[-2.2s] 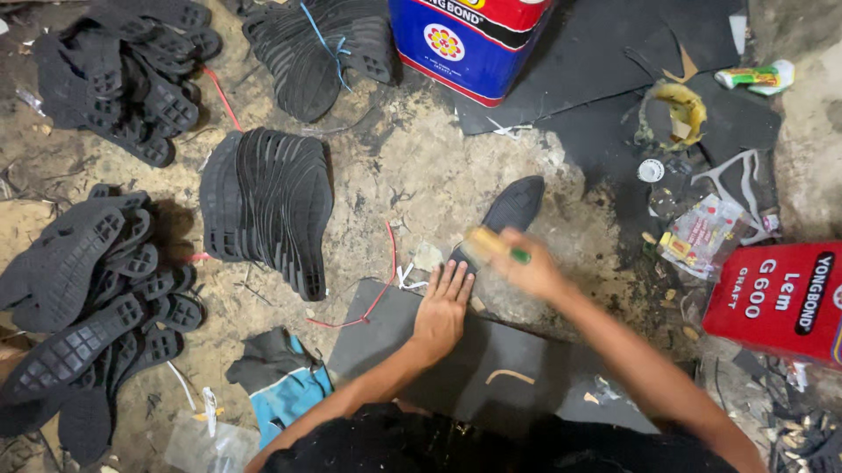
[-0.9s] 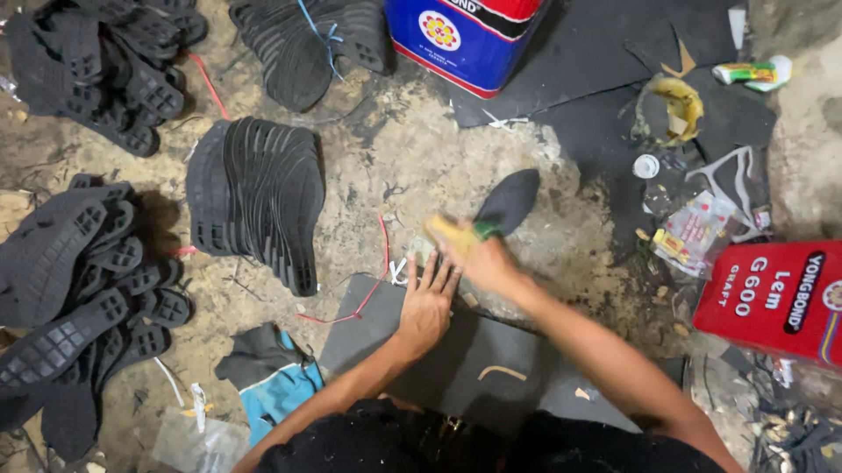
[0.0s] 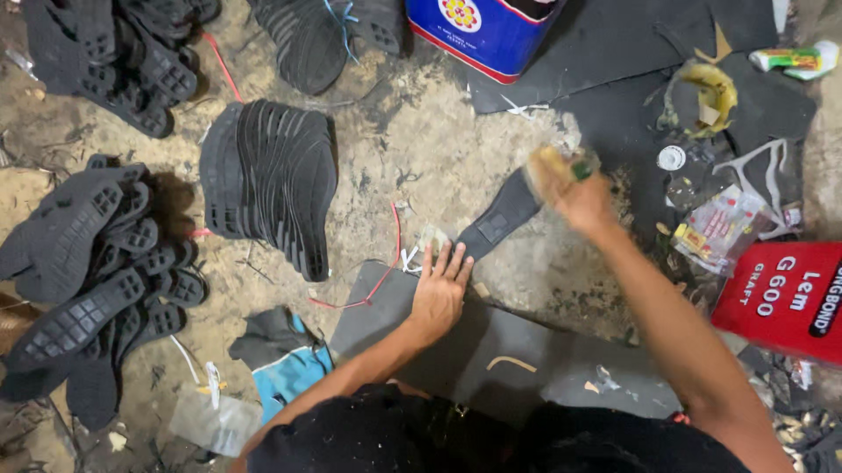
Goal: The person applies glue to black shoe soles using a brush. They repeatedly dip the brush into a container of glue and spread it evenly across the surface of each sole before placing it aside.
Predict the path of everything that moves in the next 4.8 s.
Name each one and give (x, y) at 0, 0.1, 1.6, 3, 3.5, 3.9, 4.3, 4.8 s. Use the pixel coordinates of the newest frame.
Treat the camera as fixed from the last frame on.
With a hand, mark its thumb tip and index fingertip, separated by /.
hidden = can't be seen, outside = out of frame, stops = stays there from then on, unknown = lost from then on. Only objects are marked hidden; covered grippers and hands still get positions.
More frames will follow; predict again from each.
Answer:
wooden paintbrush with green tip: (558, 168) (574, 147) (602, 212) (561, 223) (567, 239) (567, 167) (522, 176) (564, 141)
black shoe sole: (501, 215) (507, 210) (445, 188) (84, 336) stops
black shoe sole: (76, 322) (76, 322) (76, 322) (359, 206) (511, 214) stops
left hand: (460, 288)/(468, 256) (461, 289)/(468, 257) (403, 207)/(412, 203) (357, 230)/(338, 200) (493, 244)/(497, 211) (479, 295)/(485, 261) stops
right hand: (533, 189)/(544, 178) (546, 170)/(561, 163) (567, 210)/(572, 200) (528, 224)/(532, 235) (548, 242)/(561, 233) (546, 190)/(552, 185) (526, 207)/(518, 204) (529, 170)/(545, 170)

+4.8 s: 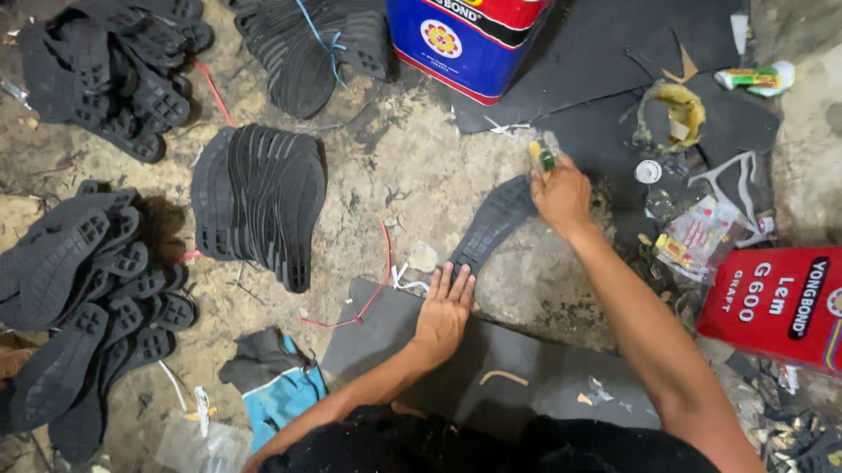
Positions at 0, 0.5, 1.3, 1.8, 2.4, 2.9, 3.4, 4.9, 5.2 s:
wooden paintbrush with green tip: (541, 156) (546, 178) (607, 196) (647, 242) (537, 155) (520, 159) (545, 236) (617, 215) (607, 219)
black shoe sole: (491, 226) (491, 224) (504, 220) (520, 221) (467, 235) (468, 230) (477, 232) (455, 223) (464, 216)
left hand: (467, 307)/(470, 275) (466, 307)/(471, 274) (509, 221)/(496, 192) (489, 233)/(480, 215) (451, 318)/(450, 288) (449, 319)/(451, 286) (459, 278)/(440, 249) (440, 271)/(459, 239) (438, 252)/(436, 230)
right hand: (509, 184)/(525, 185) (527, 189)/(524, 174) (575, 188)/(578, 186) (616, 226)/(623, 219) (511, 182)/(513, 184) (502, 168)/(507, 158) (518, 231)/(526, 224) (581, 207)/(589, 197) (565, 212)/(571, 205)

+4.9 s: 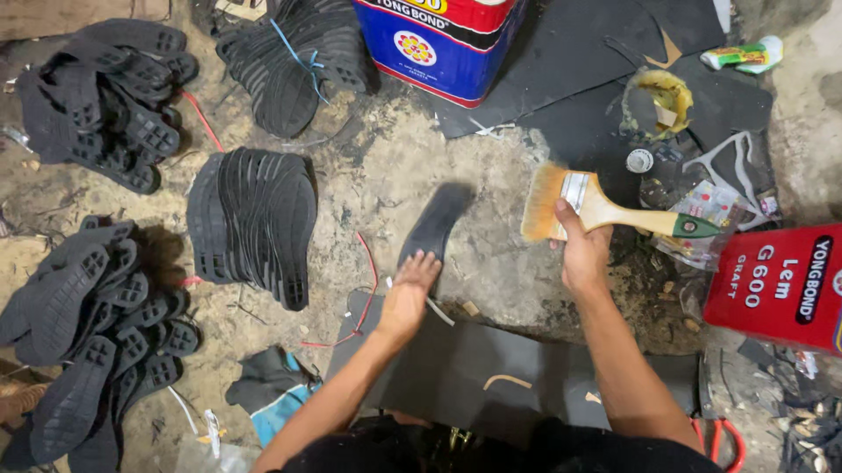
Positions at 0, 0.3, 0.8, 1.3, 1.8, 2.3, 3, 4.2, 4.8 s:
wooden paintbrush with green tip: (599, 210) (590, 215) (520, 181) (537, 221) (508, 173) (524, 148) (494, 203) (550, 274) (580, 267)
black shoe sole: (434, 231) (443, 226) (458, 263) (493, 215) (488, 221) (492, 215) (488, 217) (493, 212) (351, 297)
left hand: (425, 280)/(442, 247) (422, 262)/(419, 239) (432, 278)/(437, 260) (467, 284)/(464, 254) (455, 296)/(459, 262) (457, 291)/(461, 257) (455, 295)/(460, 260) (472, 277)/(458, 244) (264, 317)/(278, 307)
right hand: (561, 205)/(569, 194) (547, 211)/(553, 203) (507, 190)/(515, 172) (508, 221)/(510, 214) (494, 187)/(508, 173) (506, 159)/(522, 157) (480, 209)/(504, 212) (520, 278)/(524, 272) (538, 269)/(546, 262)

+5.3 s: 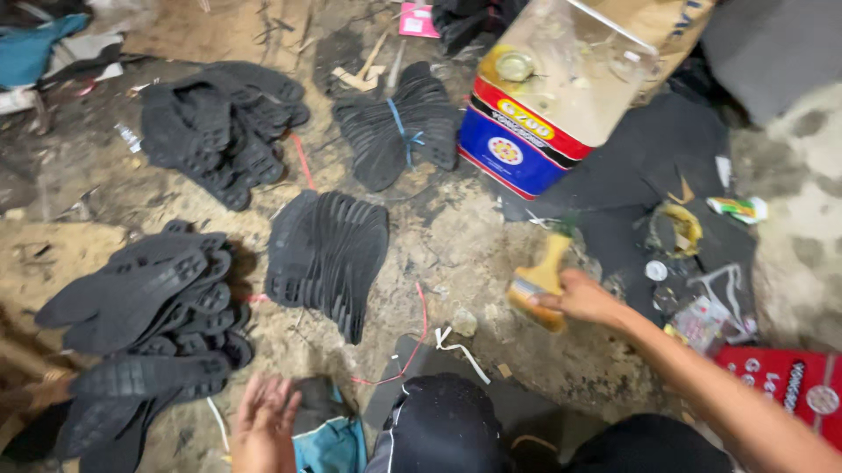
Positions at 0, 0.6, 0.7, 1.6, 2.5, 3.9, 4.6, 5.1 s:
wooden paintbrush with green tip: (545, 279) (560, 365) (569, 368) (575, 277) (588, 278) (596, 321) (616, 323) (599, 262)
black shoe sole: (364, 269) (364, 269) (364, 269) (364, 269) (364, 269) (465, 272) (532, 306) (527, 302)
left hand: (271, 397)/(258, 375) (292, 319)/(285, 287) (296, 316)/(286, 280) (586, 415)/(585, 389) outside (480, 307)/(485, 290) (529, 343)/(539, 322) (521, 379)/(528, 352)
right hand: (535, 300)/(548, 294) (575, 399)/(579, 387) (593, 397)/(592, 386) (589, 305)/(595, 294) (600, 311)/(607, 295) (583, 331)/(594, 327) (593, 327)/(598, 318) (586, 279)/(586, 279)

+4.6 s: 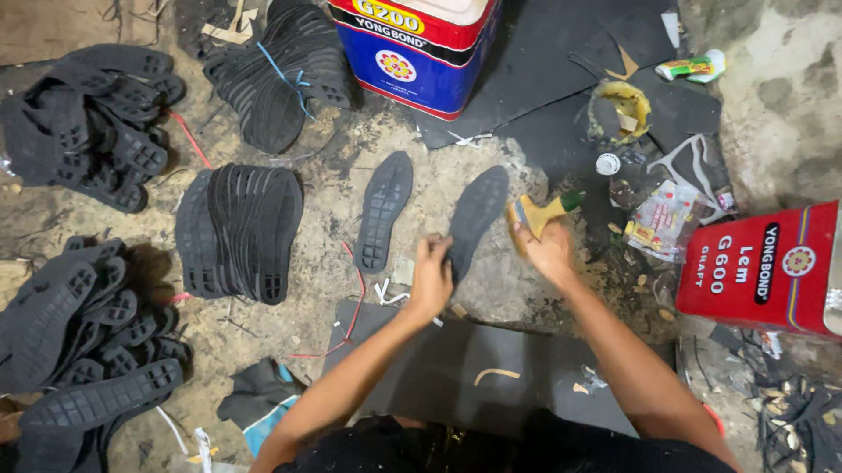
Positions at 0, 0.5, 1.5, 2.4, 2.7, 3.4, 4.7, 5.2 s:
wooden paintbrush with green tip: (539, 213) (508, 148) (451, 242) (576, 197) (465, 249) (485, 171) (612, 178) (627, 174)
black shoe sole: (472, 223) (471, 221) (472, 215) (473, 212) (473, 213) (470, 228) (460, 215) (153, 167)
left hand: (449, 259)/(452, 233) (455, 300)/(458, 270) (456, 287)/(456, 261) (451, 246)/(440, 223) (441, 293)/(438, 263) (444, 289)/(439, 262) (446, 272)/(466, 238) (242, 234)/(189, 194)
right hand: (512, 224)/(521, 213) (495, 171)/(502, 172) (460, 231)/(457, 217) (542, 194)/(547, 199) (464, 251)/(465, 240) (469, 172)/(470, 172) (575, 167)/(581, 159) (588, 164)/(609, 150)

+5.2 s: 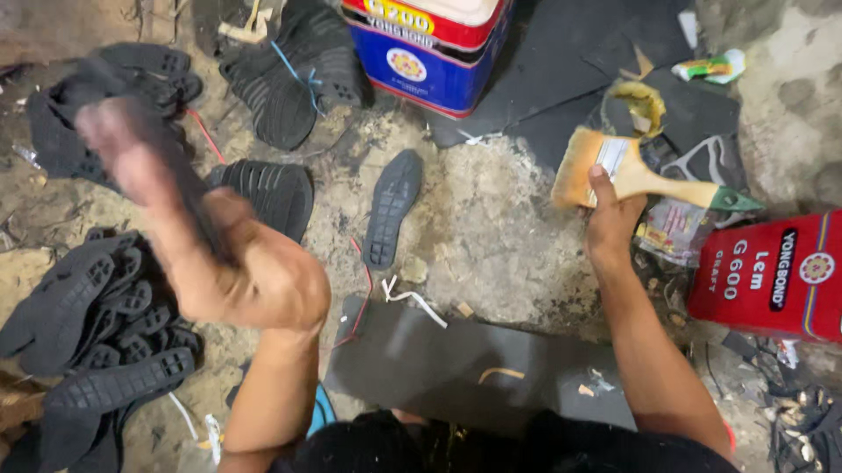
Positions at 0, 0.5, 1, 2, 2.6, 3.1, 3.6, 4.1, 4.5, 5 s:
wooden paintbrush with green tip: (637, 177) (625, 184) (509, 215) (501, 164) (470, 236) (501, 142) (531, 189) (553, 196) (543, 198) (541, 211)
black shoe sole: (164, 164) (433, 232) (500, 270) (462, 196) (465, 216) (467, 216) (465, 215) (156, 229) (89, 408) (89, 408)
black shoe sole: (392, 209) (392, 209) (392, 209) (392, 209) (392, 209) (392, 209) (392, 209) (392, 209) (392, 209) (442, 199)
left hand: (244, 231)/(191, 191) (441, 275)/(447, 257) (464, 289)/(469, 240) (462, 288)/(464, 259) (463, 305)/(454, 273) (463, 301)/(454, 269) (460, 276)/(451, 243) (165, 289)/(190, 273) (300, 260)/(296, 246) (431, 252)/(413, 227)
right hand: (597, 167)/(619, 152) (581, 178)/(595, 163) (490, 218)/(489, 219) (475, 184)/(480, 181) (479, 236)/(478, 222) (479, 160)/(492, 163) (501, 190)/(511, 178) (519, 200)/(524, 197) (507, 205)/(513, 207) (520, 219)/(535, 214)

